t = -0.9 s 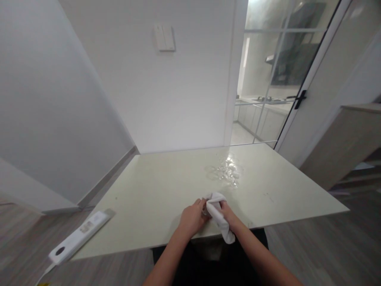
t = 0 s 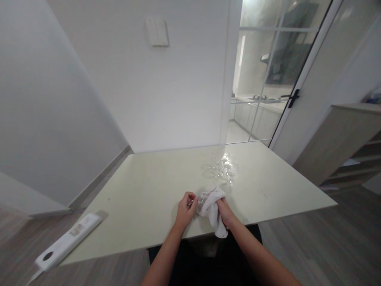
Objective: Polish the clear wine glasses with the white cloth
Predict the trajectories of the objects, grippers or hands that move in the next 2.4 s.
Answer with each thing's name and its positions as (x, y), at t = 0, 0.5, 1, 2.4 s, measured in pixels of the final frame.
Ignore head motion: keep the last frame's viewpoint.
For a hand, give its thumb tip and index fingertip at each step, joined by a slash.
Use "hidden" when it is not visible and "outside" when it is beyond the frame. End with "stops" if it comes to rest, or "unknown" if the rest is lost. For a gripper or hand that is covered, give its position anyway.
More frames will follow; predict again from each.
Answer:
clear wine glass: (201, 202) (203, 201) (202, 203) (203, 211)
white cloth: (214, 208) (215, 208) (212, 212) (213, 216)
left hand: (197, 200)/(196, 200) (196, 199)/(195, 201) (192, 202)/(196, 201) (189, 196)/(193, 205)
right hand: (214, 196)/(213, 193) (212, 200)/(210, 195) (212, 200)/(212, 195) (209, 217)/(206, 206)

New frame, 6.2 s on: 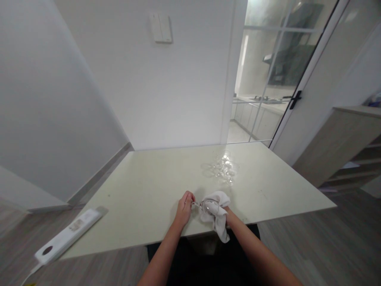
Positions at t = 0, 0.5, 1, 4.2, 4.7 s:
clear wine glass: (207, 206) (207, 206) (202, 198) stops
white cloth: (218, 211) (216, 211) (215, 210) (214, 207) (219, 200)
left hand: (191, 195)/(194, 202) (191, 195)/(194, 202) (185, 192)/(190, 199) (184, 191)/(189, 197) (189, 193)/(192, 200)

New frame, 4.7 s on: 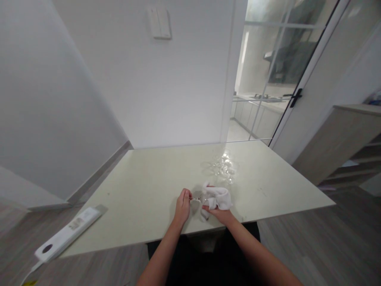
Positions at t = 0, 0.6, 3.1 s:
clear wine glass: (202, 198) (205, 205) (196, 197)
white cloth: (218, 199) (215, 205) (206, 206)
left hand: (188, 192)/(192, 198) (193, 206)/(195, 207) (196, 202)/(193, 188)
right hand: (204, 207)/(205, 199) (211, 198)/(210, 201) (202, 211)/(196, 202)

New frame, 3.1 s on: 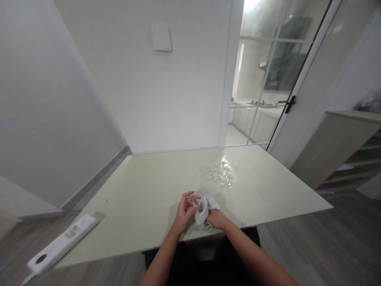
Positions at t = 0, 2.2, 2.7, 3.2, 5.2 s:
clear wine glass: (196, 202) (188, 198) (197, 204) (194, 184) (218, 180)
left hand: (196, 207)/(193, 193) (189, 200)/(181, 190) (199, 211)/(189, 197) (200, 190)/(190, 176) (216, 193)/(217, 190)
right hand: (202, 217)/(195, 207) (203, 207)/(200, 205) unknown

